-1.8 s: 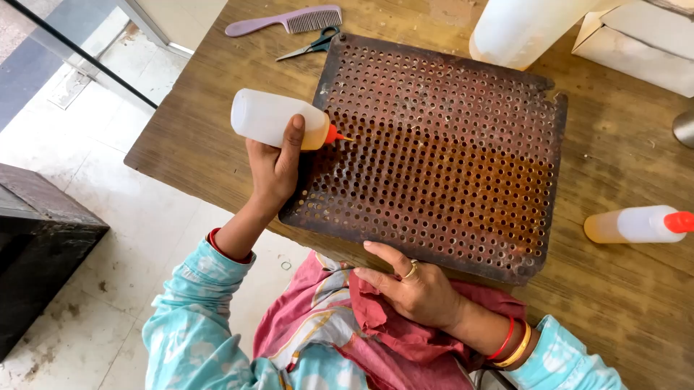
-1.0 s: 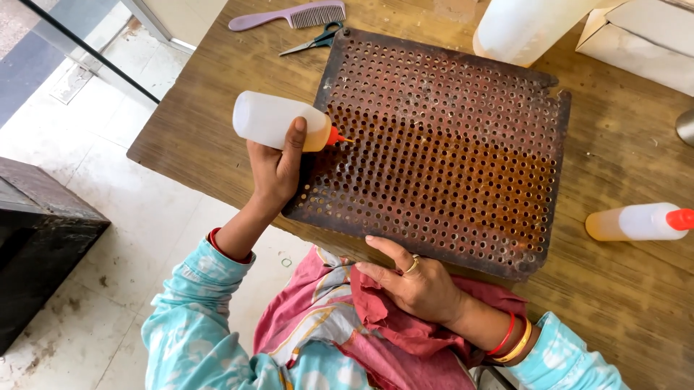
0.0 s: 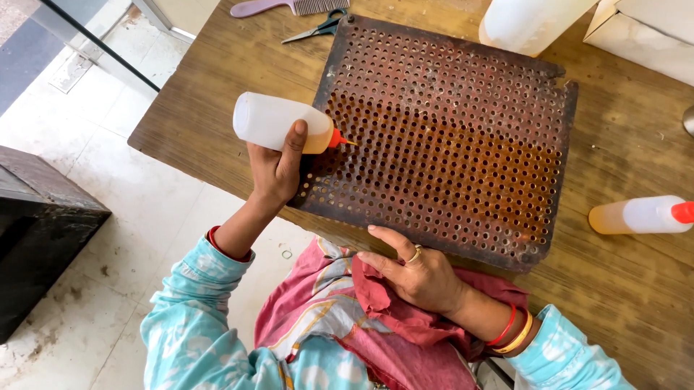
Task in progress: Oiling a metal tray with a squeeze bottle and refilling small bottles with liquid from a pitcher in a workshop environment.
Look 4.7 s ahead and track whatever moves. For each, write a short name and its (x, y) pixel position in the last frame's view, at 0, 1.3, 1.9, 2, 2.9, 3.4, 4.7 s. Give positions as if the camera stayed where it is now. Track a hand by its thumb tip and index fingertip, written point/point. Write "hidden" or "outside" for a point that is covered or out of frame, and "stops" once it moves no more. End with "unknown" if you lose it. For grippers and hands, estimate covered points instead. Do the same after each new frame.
translucent squeeze bottle with red nozzle: (284, 124) (284, 134) (278, 142) (278, 141) (277, 148) (257, 109) (291, 75)
left hand: (301, 123)/(303, 120) (303, 135)/(305, 131) (290, 143)/(296, 135) (291, 142)/(298, 136) (289, 150)/(294, 143) (263, 106)/(284, 108) (303, 68)/(316, 82)

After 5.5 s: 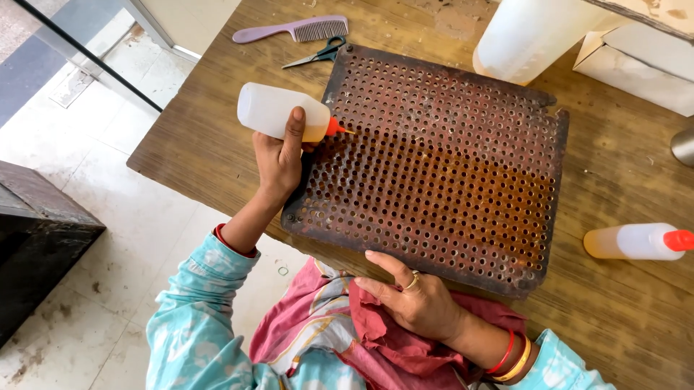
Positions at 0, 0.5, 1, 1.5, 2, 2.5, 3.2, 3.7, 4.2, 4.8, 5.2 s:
translucent squeeze bottle with red nozzle: (285, 114) (284, 120) (287, 121) (280, 131) (277, 138) (278, 140) (270, 153) (269, 159) (274, 161) (268, 167) (268, 169)
left hand: (296, 109)/(312, 117) (295, 116)/(308, 123) (301, 120)/(310, 124) (289, 128)/(302, 130) (289, 137)/(299, 135) (291, 139)/(300, 138) (280, 152)/(293, 149) (280, 159)/(286, 152) (289, 161)/(293, 156) (278, 167)/(286, 159) (279, 170)/(285, 162)

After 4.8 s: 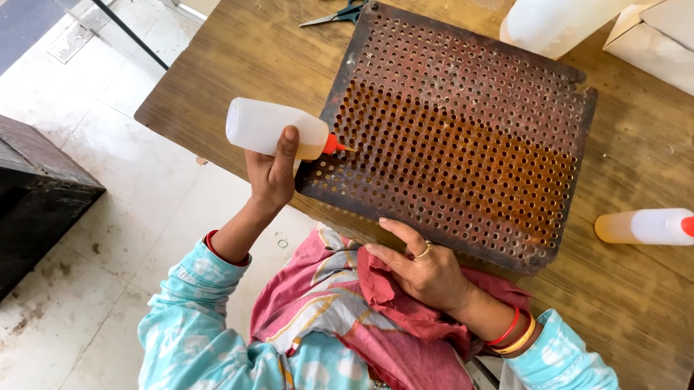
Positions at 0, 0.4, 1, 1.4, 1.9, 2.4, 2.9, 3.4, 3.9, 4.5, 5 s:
translucent squeeze bottle with red nozzle: (279, 130) (278, 132) (282, 132) (282, 138) (276, 65) (293, 50) (297, 48) (299, 49) (295, 56) (291, 63) (289, 67)
red cloth rag: (399, 302) (400, 303) (400, 299) (400, 313) (428, 288) (438, 276) stops
left hand: (289, 130)/(297, 123) (290, 133)/(296, 127) (293, 134)/(300, 130) (299, 140)/(304, 134) (283, 58)/(309, 68) (306, 42)/(323, 58) (308, 41)/(323, 55) (314, 43)/(327, 60) (308, 49)/(321, 62) (305, 55)/(319, 67) (300, 60)/(316, 71)
right hand: (388, 257)/(370, 246) (388, 259)/(369, 249) (390, 254)/(373, 239) (389, 283)/(370, 263) (441, 259)/(458, 236) (459, 251)/(465, 229) (455, 254)/(460, 231) stops

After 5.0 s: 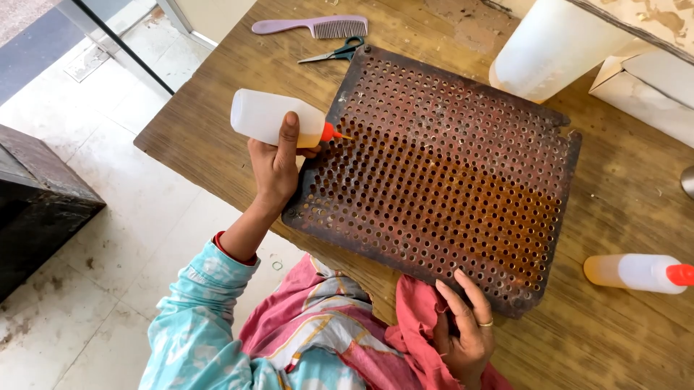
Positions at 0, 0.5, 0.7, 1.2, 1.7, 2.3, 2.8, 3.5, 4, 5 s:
translucent squeeze bottle with red nozzle: (280, 119) (274, 126) (272, 126) (273, 131) (273, 134) (269, 139) (269, 142) (264, 149) (261, 157) (259, 163)
red cloth rag: (419, 330) (418, 332) (418, 332) (420, 334) (422, 332) (422, 327) (421, 326) (422, 326) (414, 326) (399, 327)
left hand: (289, 116)/(307, 121) (284, 124)/(300, 124) (280, 123)/(299, 127) (284, 128)/(300, 128) (282, 132)/(301, 131) (281, 137)/(296, 141) (282, 141)/(292, 141) (275, 149)/(287, 145) (271, 156)/(280, 152) (268, 163)/(276, 159)
right hand: (442, 305)/(443, 283) (444, 306)/(444, 284) (445, 307)/(444, 284) (447, 304)/(446, 284) (449, 302)/(447, 281) (449, 299)/(447, 277) (446, 296)/(446, 274) (445, 296)/(446, 275) (442, 307)/(441, 287) (417, 323)/(416, 301)

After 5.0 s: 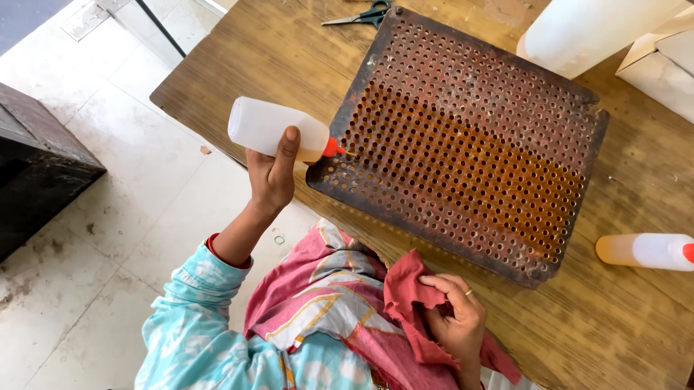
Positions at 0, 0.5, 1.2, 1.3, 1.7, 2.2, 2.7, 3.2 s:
translucent squeeze bottle with red nozzle: (280, 130) (278, 143) (367, 214) (339, 179) (308, 58) (313, 58) (311, 60) (306, 67)
red cloth rag: (410, 303) (422, 309) (425, 323) (429, 314) (427, 292) stops
left hand: (291, 129)/(296, 128) (293, 144)/(298, 142) (371, 214)/(385, 228) (346, 182)/(361, 179) (320, 54)/(339, 64) (324, 53)/(341, 64) (326, 56)/(340, 67) (316, 61)/(333, 69)
right hand: (427, 300)/(428, 278) (440, 298)/(440, 285) (425, 316)/(427, 301) (433, 298)/(439, 289) (432, 285)/(459, 249) (435, 283)/(448, 260) (429, 284)/(448, 258) (450, 284)/(447, 260)

